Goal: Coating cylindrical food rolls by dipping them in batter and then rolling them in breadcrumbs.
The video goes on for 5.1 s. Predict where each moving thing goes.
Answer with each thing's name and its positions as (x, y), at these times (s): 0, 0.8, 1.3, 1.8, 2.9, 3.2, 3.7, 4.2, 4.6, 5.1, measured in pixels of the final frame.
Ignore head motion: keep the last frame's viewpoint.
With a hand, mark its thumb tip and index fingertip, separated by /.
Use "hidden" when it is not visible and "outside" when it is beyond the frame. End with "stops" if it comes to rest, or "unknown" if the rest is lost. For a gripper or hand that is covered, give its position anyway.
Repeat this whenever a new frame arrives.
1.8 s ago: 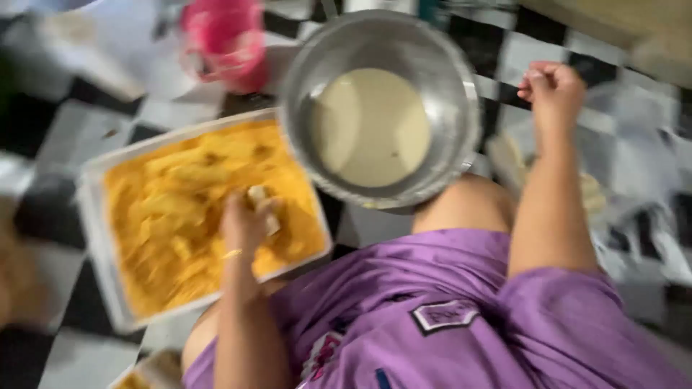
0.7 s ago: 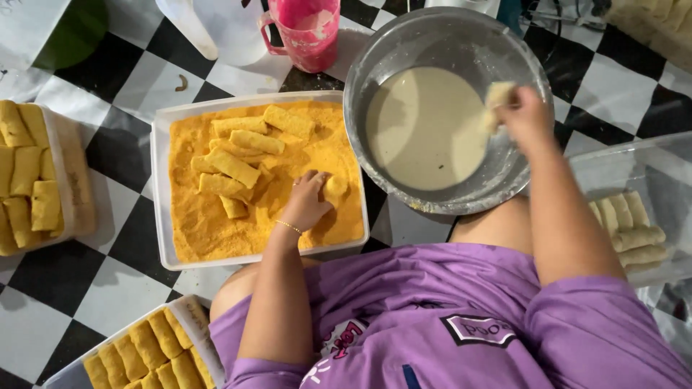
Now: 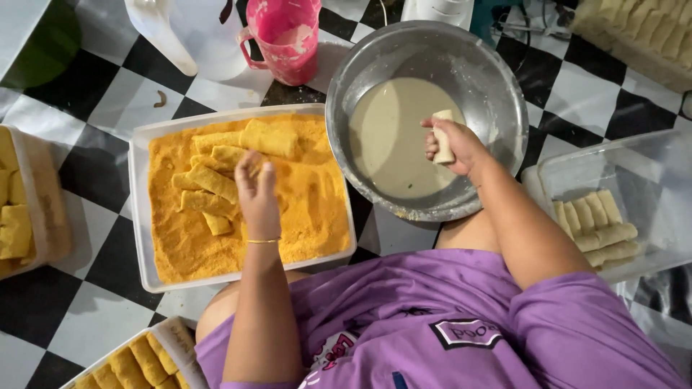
cylindrical food roll: (442, 136) (321, 205) (303, 204) (310, 212) (308, 159) stops
cylindrical food roll: hidden hidden hidden hidden (426, 147) (438, 134) (430, 122) (332, 197) (297, 215) (298, 212)
left hand: (270, 162)/(254, 150) (314, 183)/(308, 194) (282, 198)/(255, 207) (317, 201)/(305, 211) (296, 172)/(289, 166) (327, 213)/(316, 203) (317, 209)/(291, 207) (324, 206)/(312, 195) (296, 203)/(279, 203) (274, 199)/(280, 194)
right hand: (433, 121)/(423, 123) (343, 183)/(338, 178) (570, 171)/(573, 175) (541, 189)/(534, 182) (425, 145)/(431, 143) (436, 112)/(423, 121) (419, 128)/(440, 92) (350, 190)/(347, 184) (585, 174)/(587, 164) (596, 212)/(607, 216)

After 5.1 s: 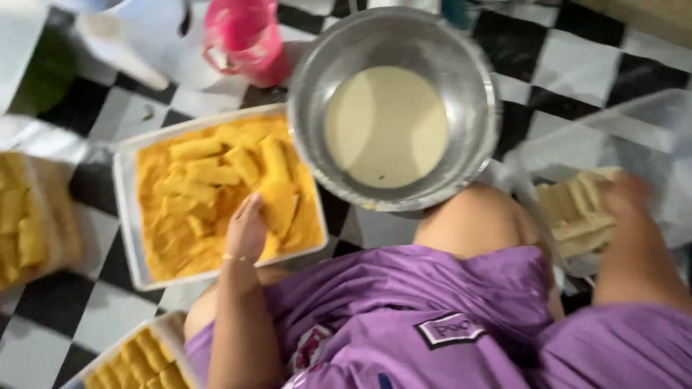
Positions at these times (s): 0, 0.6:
left hand: (254, 200)/(262, 194) (294, 213)/(278, 211)
right hand: (604, 182)/(618, 186) (440, 107)/(447, 97)

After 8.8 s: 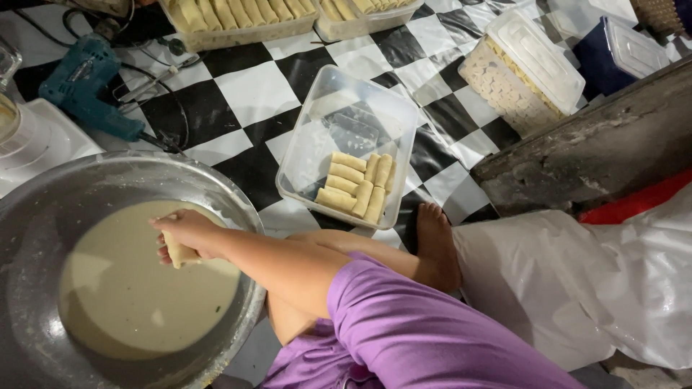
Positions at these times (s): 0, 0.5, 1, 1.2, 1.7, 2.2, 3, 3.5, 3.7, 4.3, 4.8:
cylindrical food roll: (178, 244) (180, 244) (144, 252) (85, 342) outside outside outside outside outside outside outside
cylindrical food roll: hidden hidden hidden hidden hidden hidden (372, 179) (169, 242) (163, 290) (130, 310) (161, 271)
right hand: (152, 222)/(162, 223) (154, 227)/(170, 224) (148, 250)/(136, 248) (117, 334)/(80, 329) outside (381, 147)/(379, 144) (373, 169)/(384, 166) (183, 228)/(181, 219) (162, 285)/(158, 264) (101, 304)/(111, 300) (141, 256)/(137, 237)

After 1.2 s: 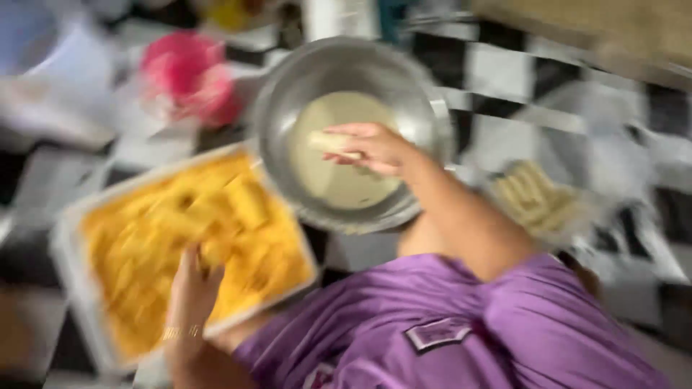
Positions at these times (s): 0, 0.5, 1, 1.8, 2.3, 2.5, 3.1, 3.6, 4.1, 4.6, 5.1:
cylindrical food roll: (206, 256) (187, 276) (183, 287) (175, 304) (175, 304) (175, 304) (175, 304) (175, 304) (179, 293) (90, 325) (104, 315)
cylindrical food roll: (333, 143) (251, 273) (245, 256) (258, 261) (237, 250) (244, 247) (218, 246) (142, 278) (126, 288) stops
cylindrical food roll: hidden hidden hidden (555, 201) (396, 124) (353, 159) (352, 148) (381, 138) (289, 178) (231, 273) (246, 258)
left hand: (216, 273)/(200, 250) (198, 265)/(188, 264) (246, 266)/(233, 258) (234, 252)/(239, 249) (252, 262)/(231, 254) (256, 256)/(232, 242) (230, 255)/(209, 252) (167, 269)/(137, 279) (184, 284)/(189, 281) (107, 317)/(102, 311) (247, 264)/(232, 266)
right hand: (344, 154)/(324, 137) (270, 236)/(266, 231) (630, 162)/(630, 158) (562, 193)/(576, 199) (406, 122)/(408, 116) (352, 157)/(358, 141) (336, 133)/(340, 136) (374, 121)/(380, 107) (302, 191)/(293, 162) (315, 181)/(308, 177) (601, 178)/(600, 168)

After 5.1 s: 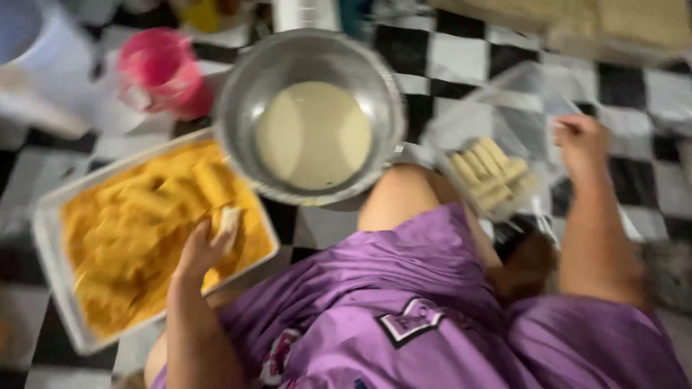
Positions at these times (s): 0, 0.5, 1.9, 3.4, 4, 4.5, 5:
cylindrical food roll: (226, 227) (216, 236) (208, 228) hidden hidden (21, 274) (21, 274)
cylindrical food roll: hidden hidden (333, 135) (208, 230) (208, 229) (217, 237) (217, 228)
cylindrical food roll: hidden hidden hidden hidden hidden (509, 149) (319, 134)
left hand: (228, 234)/(214, 239) (191, 237)/(182, 254) (220, 237)/(210, 224) (212, 228)/(195, 232) (209, 244)/(197, 242) (185, 231)/(194, 222) (224, 241)/(212, 231)
right hand: (556, 132)/(555, 123) (508, 170)/(525, 171) (321, 128)/(324, 122) (492, 119)/(493, 113) (502, 175)/(514, 173) (512, 131)/(510, 131) (325, 144)/(321, 126)

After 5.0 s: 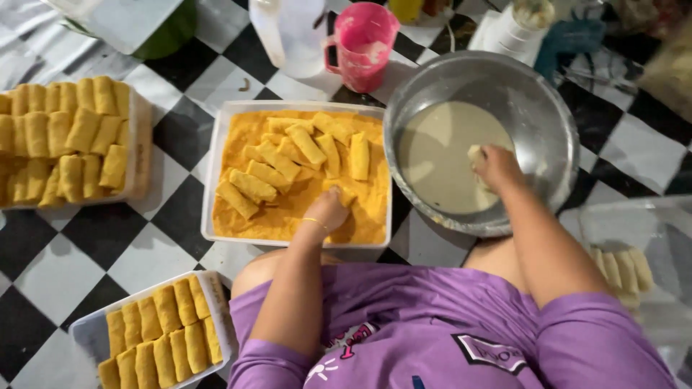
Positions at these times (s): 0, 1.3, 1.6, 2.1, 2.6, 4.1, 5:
cylindrical food roll: (339, 193) (285, 157) stops
cylindrical food roll: (477, 160) (478, 154) (495, 149) (392, 181) (354, 193) (334, 203) (336, 137)
left hand: (346, 208)/(339, 194) (352, 203)/(348, 189) (352, 201)/(344, 189) (342, 195)/(327, 189) (365, 209)/(351, 205) (341, 211)/(333, 208) (336, 180)/(333, 177)
right hand: (478, 171)/(483, 153) (492, 132)/(467, 138) (496, 126)/(478, 131) (401, 195)/(397, 179) (510, 162)/(507, 161) (482, 172)/(490, 164) (471, 153)/(481, 132)

